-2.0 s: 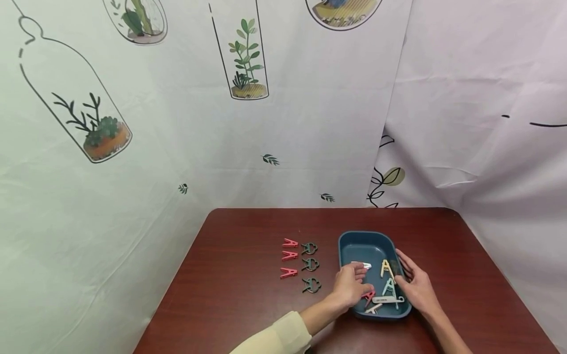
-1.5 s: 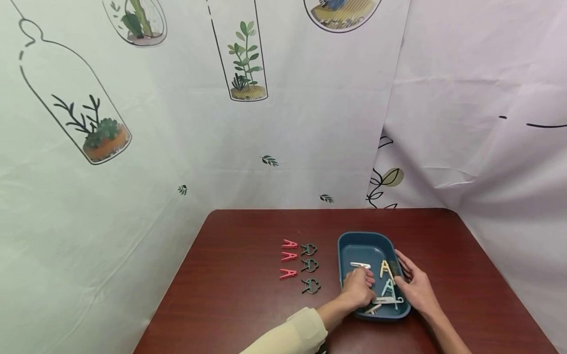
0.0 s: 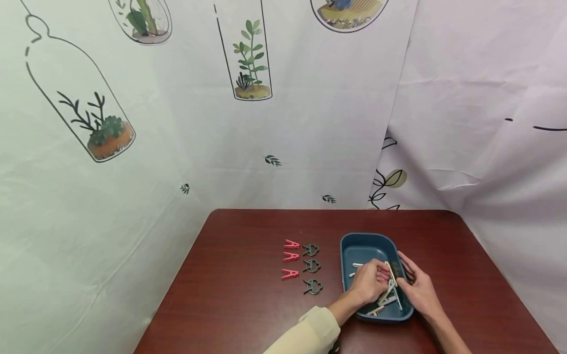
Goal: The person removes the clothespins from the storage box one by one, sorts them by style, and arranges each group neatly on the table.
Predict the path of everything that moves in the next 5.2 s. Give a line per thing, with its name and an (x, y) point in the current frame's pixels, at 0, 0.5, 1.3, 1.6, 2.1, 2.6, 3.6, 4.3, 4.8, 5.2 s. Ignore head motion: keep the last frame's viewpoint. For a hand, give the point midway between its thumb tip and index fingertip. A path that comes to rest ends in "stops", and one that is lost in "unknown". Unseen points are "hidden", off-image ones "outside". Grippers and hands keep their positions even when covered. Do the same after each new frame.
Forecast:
red clothespin: hidden hidden (379, 287) (379, 286) (380, 278) (385, 270) (388, 265) (382, 260) (366, 257) (345, 258)
left hand: (388, 282) (386, 278) (372, 282) (371, 281) (374, 275) (378, 267) (381, 261) (372, 256) (356, 253) (335, 254)

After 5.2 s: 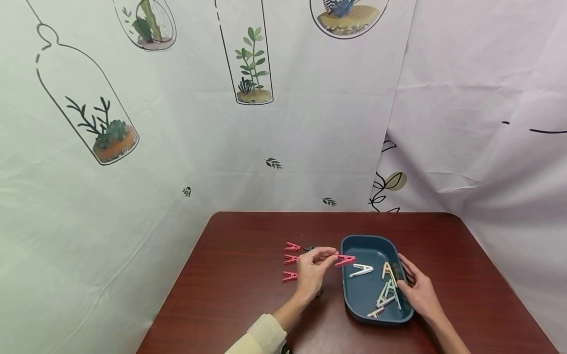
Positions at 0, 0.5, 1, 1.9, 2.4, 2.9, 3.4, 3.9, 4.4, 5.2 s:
red clothespin: (346, 260) (319, 265) (297, 278) (291, 295) stops
left hand: (336, 256) (308, 264) (286, 278) (280, 294) (279, 294) (279, 293) (279, 293) (268, 279) (279, 236) (347, 239)

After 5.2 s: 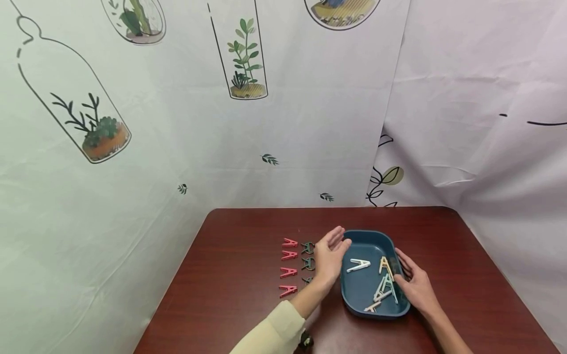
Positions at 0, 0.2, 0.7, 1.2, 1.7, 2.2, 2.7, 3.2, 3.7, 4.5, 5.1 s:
yellow clothespin: (384, 265) (384, 265) (384, 265) (384, 265) (384, 265) (384, 264) (385, 262) (384, 258) (384, 255) stops
left hand: (344, 235) (358, 240) (378, 253) (381, 261) (382, 265) (382, 267) (381, 266) (379, 258) (378, 255) (378, 250) (379, 248)

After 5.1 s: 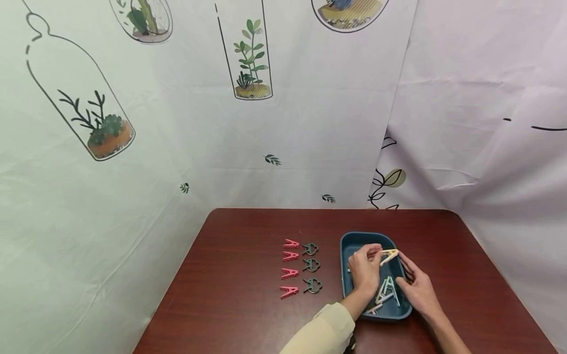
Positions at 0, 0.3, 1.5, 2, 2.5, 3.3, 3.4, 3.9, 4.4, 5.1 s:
yellow clothespin: (390, 255) (392, 255) (355, 231) (327, 227) (297, 232) (273, 242) (273, 244) (272, 248) stops
left hand: (382, 250) (383, 249) (347, 226) (319, 223) (288, 228) (266, 239) (266, 241) stops

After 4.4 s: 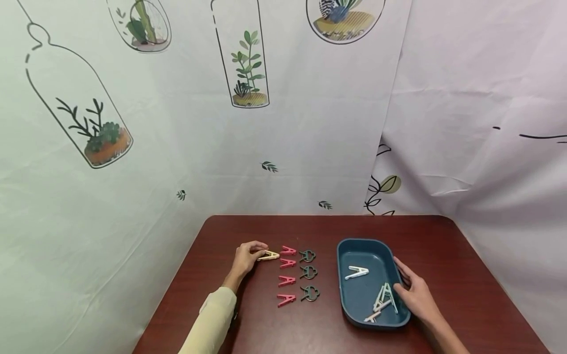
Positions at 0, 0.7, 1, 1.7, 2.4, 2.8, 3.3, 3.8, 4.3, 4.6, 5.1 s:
left hand: (261, 252) (260, 251) (261, 247) (261, 243) (257, 238) (259, 217) (292, 208) (335, 228) (357, 252) (357, 260) (353, 265)

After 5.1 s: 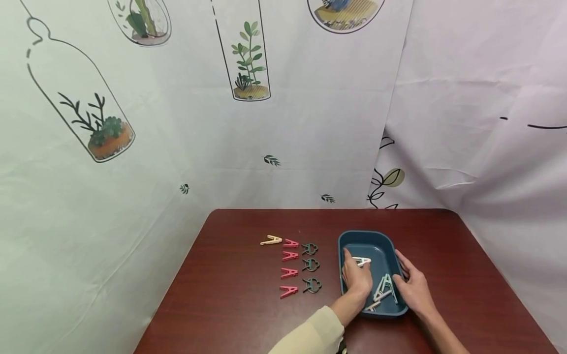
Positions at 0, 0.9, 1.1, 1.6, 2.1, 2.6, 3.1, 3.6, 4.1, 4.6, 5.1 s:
white clothespin: (361, 262) (371, 262) (374, 262) (377, 262) (380, 256) (377, 250) (371, 243) (358, 235) (338, 227) (315, 227) (293, 230)
left hand: (355, 258) (363, 260) (365, 260) (370, 256) (372, 250) (370, 244) (365, 236) (352, 227) (330, 221) (306, 222) (284, 226)

